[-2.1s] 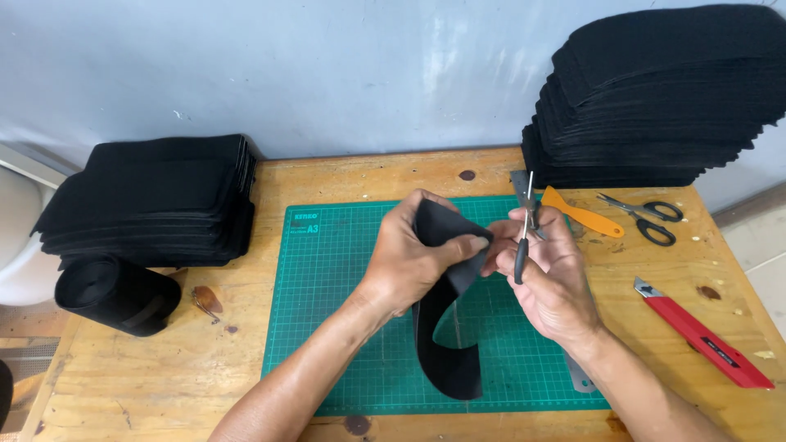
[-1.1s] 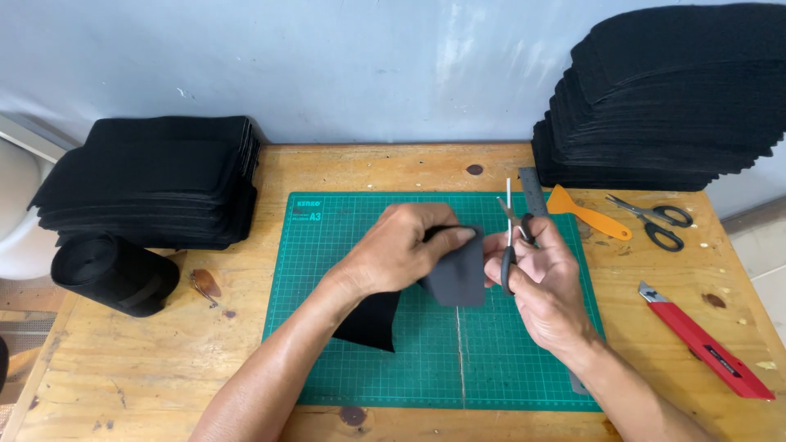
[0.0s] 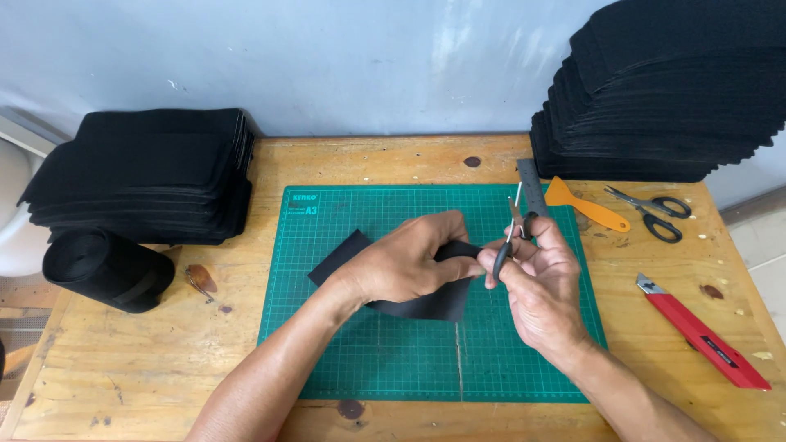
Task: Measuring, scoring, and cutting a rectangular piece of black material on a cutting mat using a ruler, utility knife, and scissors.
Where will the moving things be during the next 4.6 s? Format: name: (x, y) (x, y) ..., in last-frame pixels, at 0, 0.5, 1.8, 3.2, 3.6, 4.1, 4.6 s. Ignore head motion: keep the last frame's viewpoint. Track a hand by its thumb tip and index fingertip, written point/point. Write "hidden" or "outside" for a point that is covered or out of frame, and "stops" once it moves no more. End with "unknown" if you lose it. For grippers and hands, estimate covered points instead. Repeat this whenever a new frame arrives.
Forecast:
black fabric strip: (424, 302) (434, 274) (410, 263) (418, 269) (433, 276) (438, 281) (440, 285)
black-handled scissors: (512, 228) (521, 224) (480, 255) (481, 257) (486, 256) (489, 259) (492, 261)
left hand: (471, 262)/(462, 258) (462, 233)/(469, 228) (440, 209)/(451, 208) (451, 215)/(462, 213) (461, 220)/(470, 218) (465, 222)/(476, 220) (466, 225)/(478, 223)
right hand: (485, 252)/(510, 231) (500, 248)/(498, 253) (471, 279)/(480, 294) (468, 285)/(478, 305) (473, 282)/(473, 303) (473, 278)/(453, 274) (476, 278)/(452, 263)

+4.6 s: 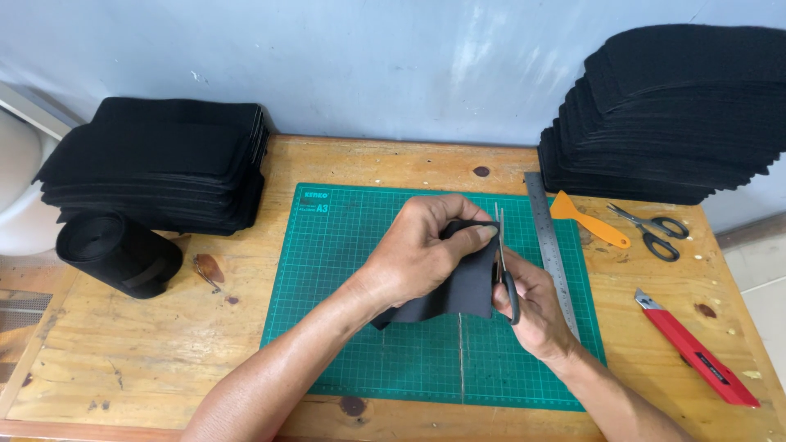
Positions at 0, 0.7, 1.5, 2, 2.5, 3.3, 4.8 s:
black fabric strip: (454, 287) (448, 283) (429, 281) (415, 277) (405, 278) (402, 283) (466, 279)
black-handled scissors: (505, 266) (500, 263) (495, 268) (491, 270) (486, 270) (487, 274) (549, 225)
left hand: (483, 231)/(494, 229) (486, 227)/(497, 225) (473, 229)/(485, 229) (462, 236)/(470, 244) (452, 240)/(460, 248) (437, 248)/(444, 248) (498, 247)/(508, 250)
right hand: (490, 282)/(465, 267) (483, 286)/(476, 305) (485, 291)/(483, 307) (484, 294)/(487, 310) (484, 297)/(493, 313) (483, 298)/(503, 314) (524, 249)/(541, 231)

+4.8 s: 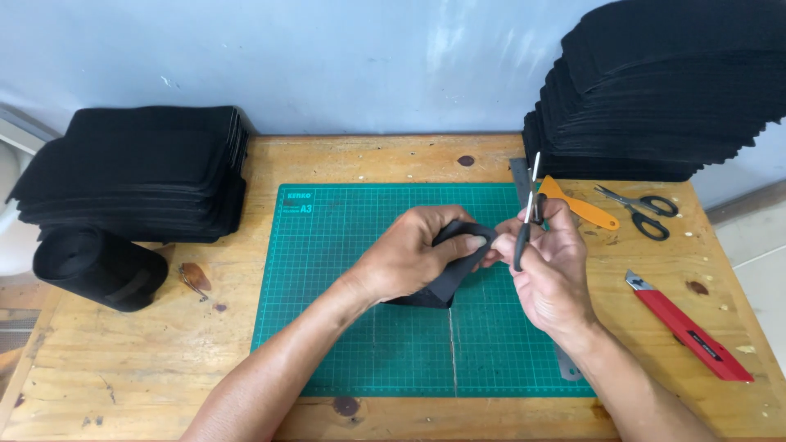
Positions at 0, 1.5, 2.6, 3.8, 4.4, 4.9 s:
black fabric strip: (447, 273) (425, 279) (427, 282) (425, 283) (422, 281) (418, 280)
black-handled scissors: (529, 212) (487, 248) stops
left hand: (476, 238)/(487, 241) (473, 212)/(484, 215) (480, 216)/(486, 213) (469, 213)/(476, 209) stops
right hand: (505, 238)/(522, 218) (478, 271)/(472, 286) (483, 267)/(464, 278) (475, 266)/(467, 286) (468, 267)/(472, 284) (476, 271)/(467, 287)

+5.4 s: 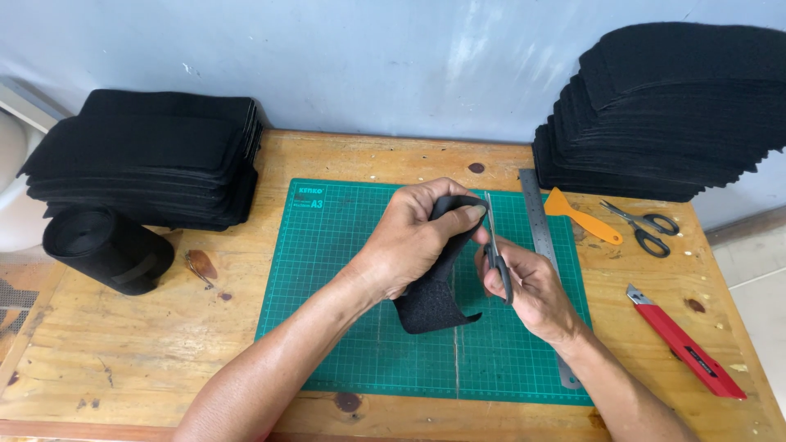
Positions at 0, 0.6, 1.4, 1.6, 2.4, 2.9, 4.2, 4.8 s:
black fabric strip: (436, 279) (433, 278) (439, 281) (438, 280) (427, 279) (413, 279) (424, 271) (462, 260)
black-handled scissors: (495, 248) (496, 249) (500, 252) (500, 251) (496, 252) (494, 253) (533, 231) (559, 220)
left hand: (485, 213)/(492, 211) (482, 212)/(489, 211) (489, 219)/(497, 218) (488, 219)/(496, 217) (482, 219)/(490, 220) (474, 223)/(481, 224) (464, 223)/(470, 224) (489, 221)/(484, 221)
right hand: (485, 274)/(486, 291) (482, 273)/(486, 293) (488, 275)/(479, 291) (487, 274)/(479, 290) (485, 276)/(484, 298) (482, 282)/(487, 302) (533, 253)/(507, 263) (536, 242)/(528, 229)

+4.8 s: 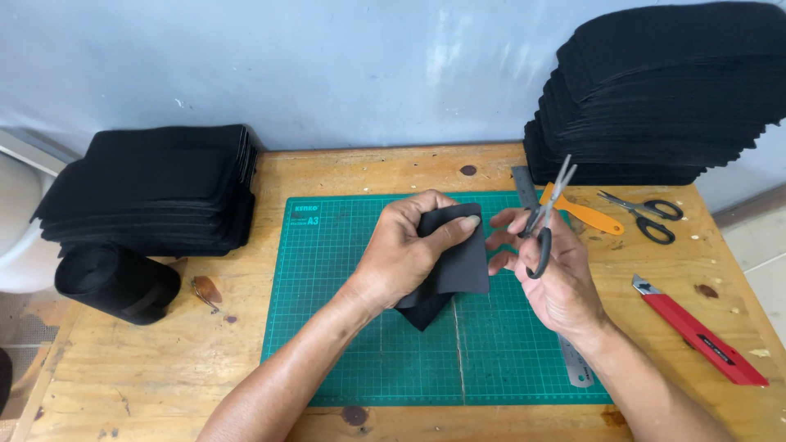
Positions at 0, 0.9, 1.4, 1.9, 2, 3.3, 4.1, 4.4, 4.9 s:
black fabric strip: (450, 265) (457, 241) (461, 236) (444, 269) (448, 269) (445, 263) (445, 303) (428, 287) (438, 304)
black-handled scissors: (544, 217) (571, 194) (560, 192) (506, 233) (508, 238) (490, 252) (497, 243) (512, 230) (493, 240)
left hand: (472, 224)/(468, 224) (443, 237)/(437, 227) (412, 223)/(411, 204) (483, 245)/(482, 235) (487, 239)/(475, 209) (464, 214)/(465, 220) (469, 266)/(479, 267) (451, 251)/(460, 256) (477, 293)/(462, 234)
right hand: (522, 242)/(515, 228) (545, 217)/(567, 192) (541, 218)/(559, 196) (483, 261)/(498, 238) (484, 265)/(500, 240) (480, 277)/(486, 295) (483, 269)/(495, 248) (494, 255)/(494, 249) (483, 267)/(495, 249)

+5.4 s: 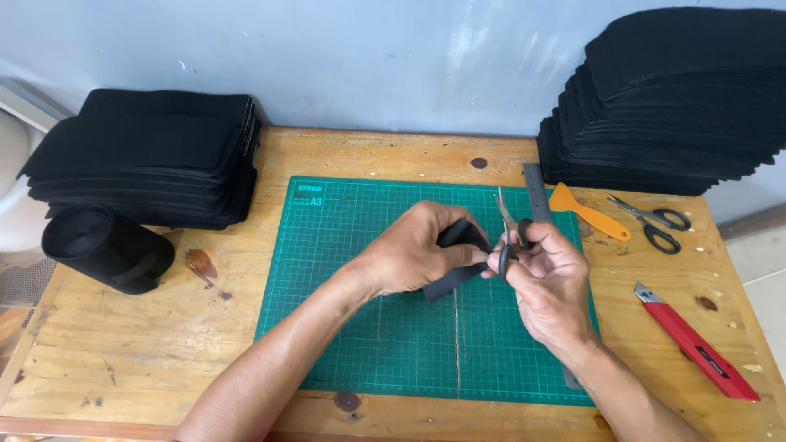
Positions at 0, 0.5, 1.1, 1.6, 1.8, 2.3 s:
black fabric strip: (454, 268) (425, 237) stops
black-handled scissors: (510, 231) (495, 251) (489, 254) stops
left hand: (481, 253)/(487, 246) (447, 205)/(448, 182) (444, 201)/(443, 185) (440, 200)/(432, 183) stops
right hand: (493, 256)/(507, 243) (490, 278)/(489, 294) (484, 280)/(490, 301) stops

